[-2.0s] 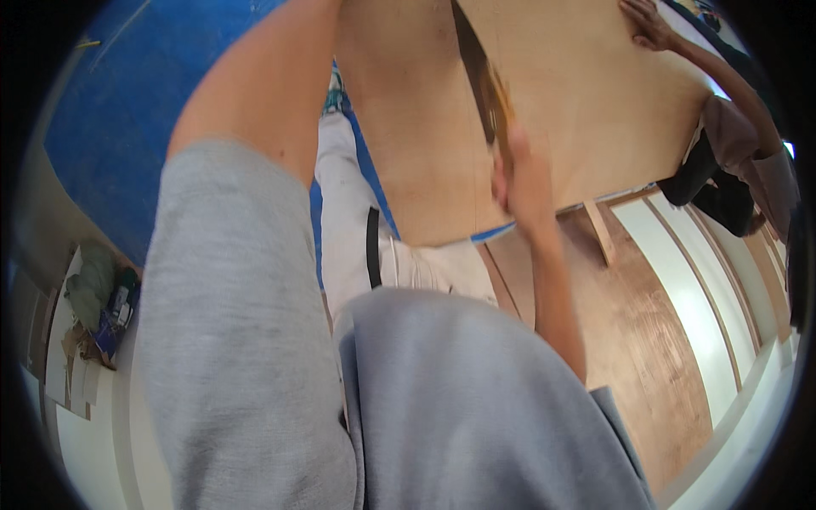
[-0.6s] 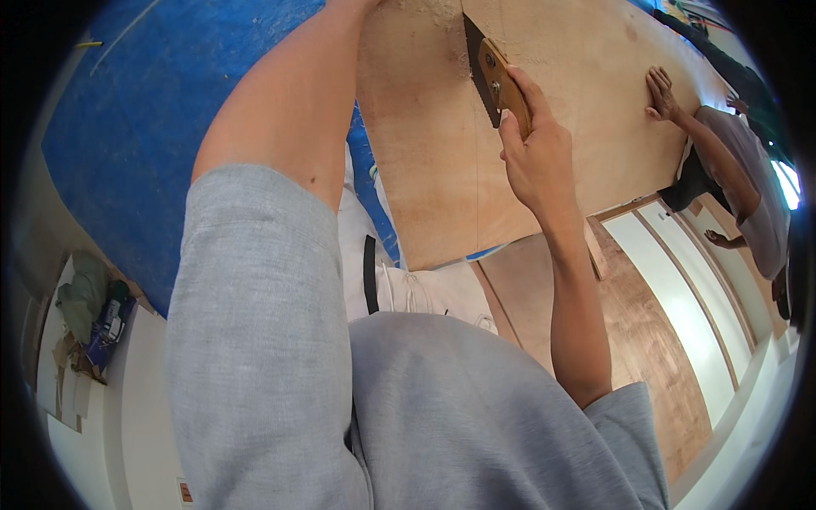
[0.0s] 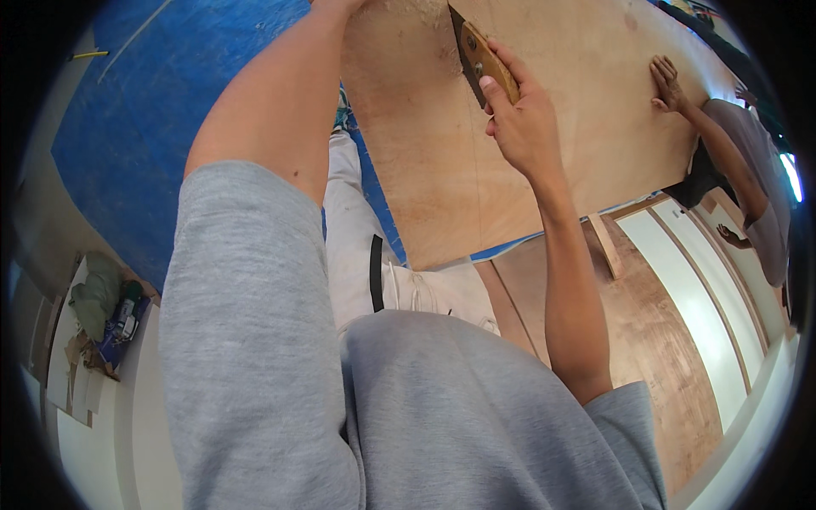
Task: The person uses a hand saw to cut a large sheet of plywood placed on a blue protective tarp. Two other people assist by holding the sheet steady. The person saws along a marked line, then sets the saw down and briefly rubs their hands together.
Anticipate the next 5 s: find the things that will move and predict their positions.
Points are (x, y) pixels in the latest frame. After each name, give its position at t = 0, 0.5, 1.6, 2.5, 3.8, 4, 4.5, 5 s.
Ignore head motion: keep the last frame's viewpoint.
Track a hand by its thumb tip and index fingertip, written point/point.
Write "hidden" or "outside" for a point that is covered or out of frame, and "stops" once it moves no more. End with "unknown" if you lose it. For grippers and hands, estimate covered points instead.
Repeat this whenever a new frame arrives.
hand saw with wooden handle: (477, 59) (512, 158) (471, 49) (497, 132) (498, 160) (519, 196) (518, 218) (483, 107)
right hand: (486, 82)/(486, 56) (529, 228)/(544, 184) (483, 89)/(486, 51) (510, 197)/(523, 151) (501, 218)/(511, 167) (527, 272)/(544, 220) (523, 293)/(543, 250) (484, 175)/(493, 130)

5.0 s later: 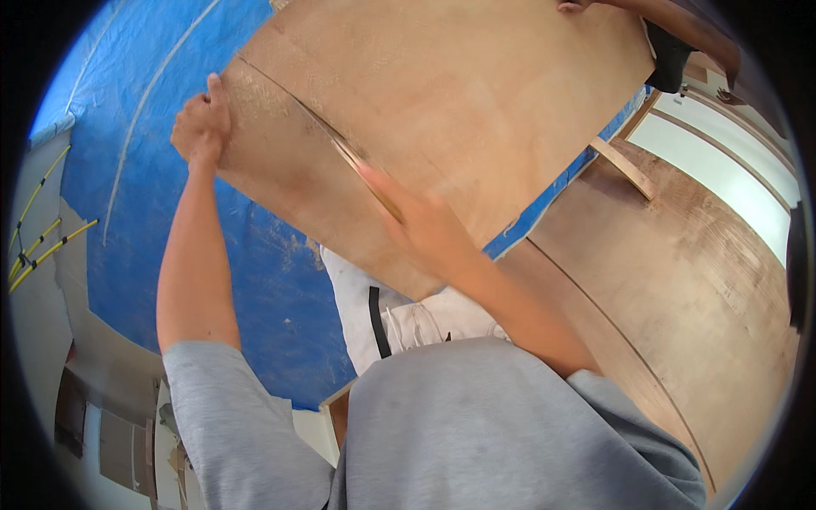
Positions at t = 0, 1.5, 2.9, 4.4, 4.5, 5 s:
hand saw with wooden handle: (357, 163) (448, 239) (438, 225) (361, 164) (393, 197) (355, 139)
left hand: (218, 74)/(210, 101) (215, 85)/(209, 111) (224, 86)/(219, 110) (228, 88)/(221, 111) (221, 90)/(213, 113) (237, 78)/(229, 106)
right hand: (395, 220)/(377, 178) (494, 324)/(486, 286) (474, 296)/(467, 253) (390, 204)/(375, 164) (425, 251)/(414, 210) (389, 176)/(374, 137)

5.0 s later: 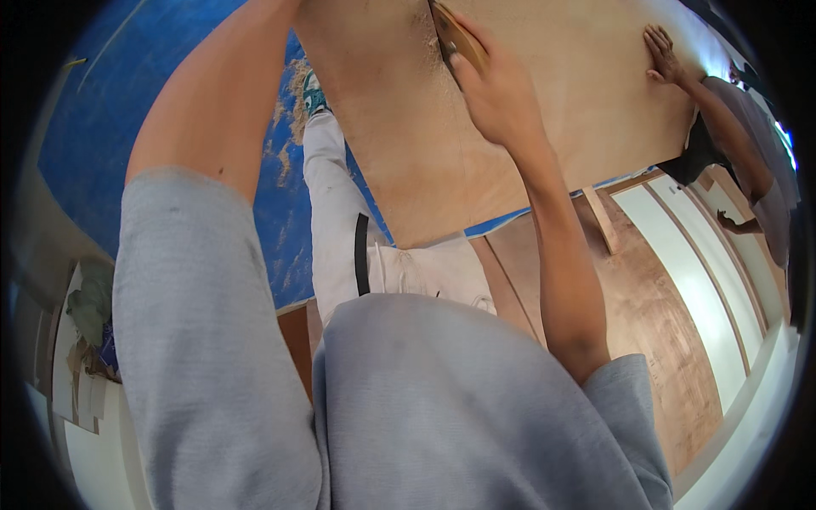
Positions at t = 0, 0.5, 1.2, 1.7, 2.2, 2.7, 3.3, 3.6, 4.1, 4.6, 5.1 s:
hand saw with wooden handle: (454, 36) (493, 118) (496, 50) (514, 149) (471, 58) (456, 14) (468, 7) stops
right hand: (470, 85)/(474, 45) (511, 184)/(519, 130) (512, 100)/(515, 60) (530, 215)/(544, 165) (459, 30)/(448, 35) outside outside (613, 76)/(625, 73) (595, 111)/(604, 107) (591, 114)/(601, 109) (543, 55)/(529, 43)

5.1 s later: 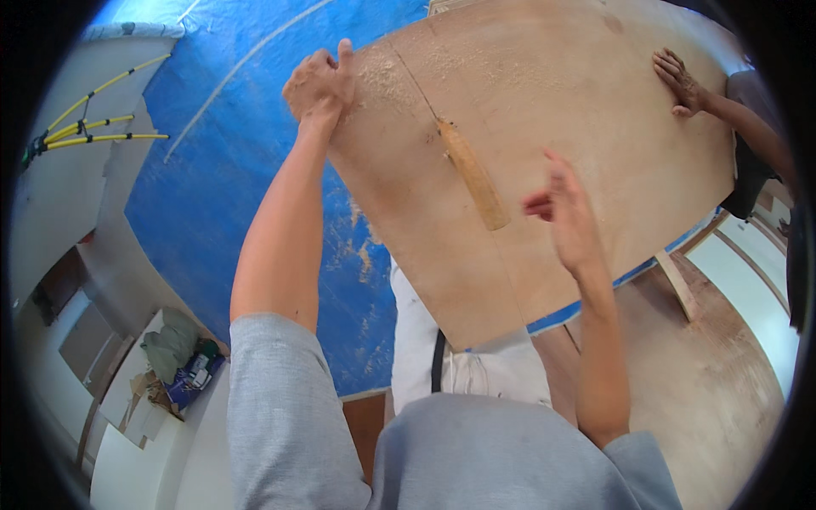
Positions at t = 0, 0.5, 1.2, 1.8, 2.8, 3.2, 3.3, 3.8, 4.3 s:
hand saw with wooden handle: (467, 168) (444, 170) (492, 277) (509, 294) (481, 229) (502, 276) (517, 314) (465, 205) (525, 287)
left hand: (349, 43)/(333, 68) (365, 45)/(349, 60) (341, 52)/(321, 63) (346, 54)/(329, 72) (348, 49)/(328, 62) (345, 50)/(323, 64) (343, 51)/(324, 70) (345, 50)/(324, 69) (353, 54)/(331, 73)
right hand: (553, 173)/(546, 156) (456, 126)/(465, 144) (523, 341)/(532, 308) (529, 367)/(540, 331) (499, 271)/(508, 241) (520, 329)/(530, 295) (531, 387)/(543, 350) (486, 239)/(492, 214) (557, 353)/(563, 323)

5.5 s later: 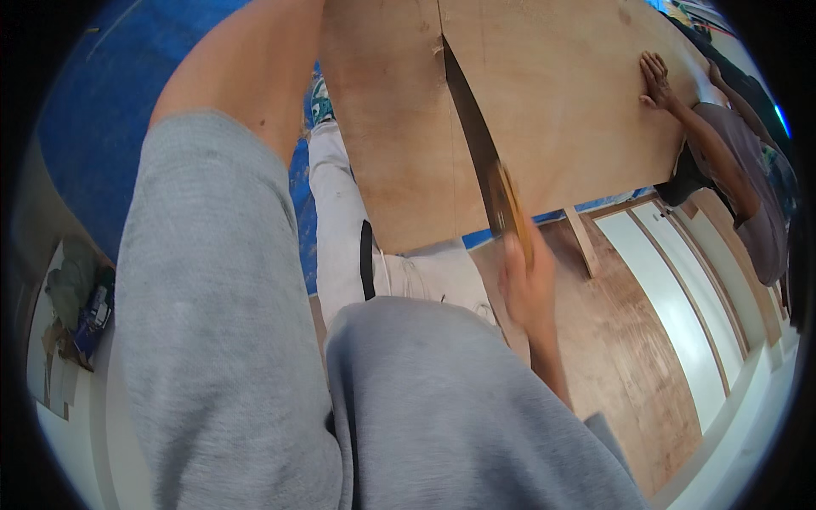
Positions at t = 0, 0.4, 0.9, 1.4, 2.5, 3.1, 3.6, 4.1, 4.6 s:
hand saw with wooden handle: (490, 168) (469, 73) (502, 223) (509, 228) (494, 180) (502, 211) (487, 172) (470, 84) (519, 189)
right hand: (509, 237)/(508, 212) (482, 118)/(479, 115) (520, 333)/(526, 302) (533, 347)/(535, 320) (514, 243)/(511, 222) (519, 311)/(522, 280) (501, 236)/(504, 209) (480, 128)/(475, 119) (544, 262)/(542, 232)

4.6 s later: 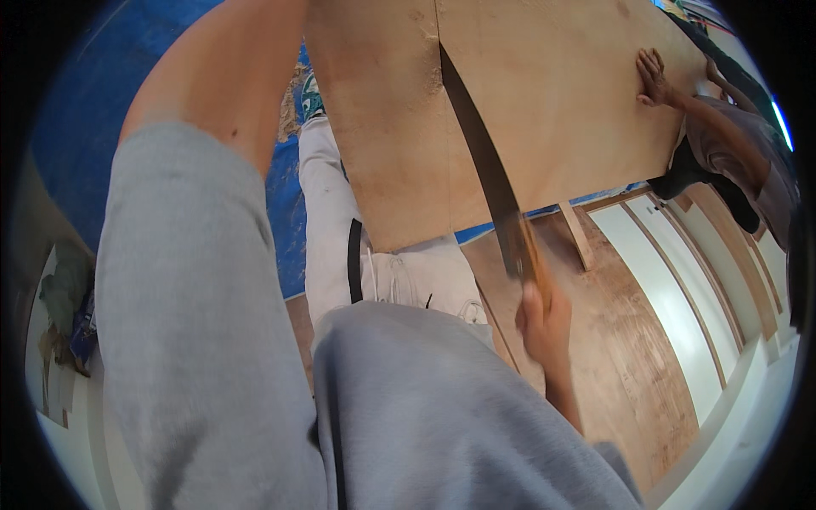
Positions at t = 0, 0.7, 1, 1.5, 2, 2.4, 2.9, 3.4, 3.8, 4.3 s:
hand saw with wooden handle: (501, 201) (506, 218) (514, 219) (460, 93) (488, 224) (498, 211) (462, 91) (474, 110) stops
right hand: (522, 269)/(522, 240) (525, 319)/(526, 293) (545, 317)/(540, 287) (477, 122)/(475, 137) (498, 296)/(503, 270) (506, 307)/(511, 275) (463, 98)/(464, 115) (541, 64)/(521, 60) (558, 115)/(571, 105) (558, 115)/(570, 105)

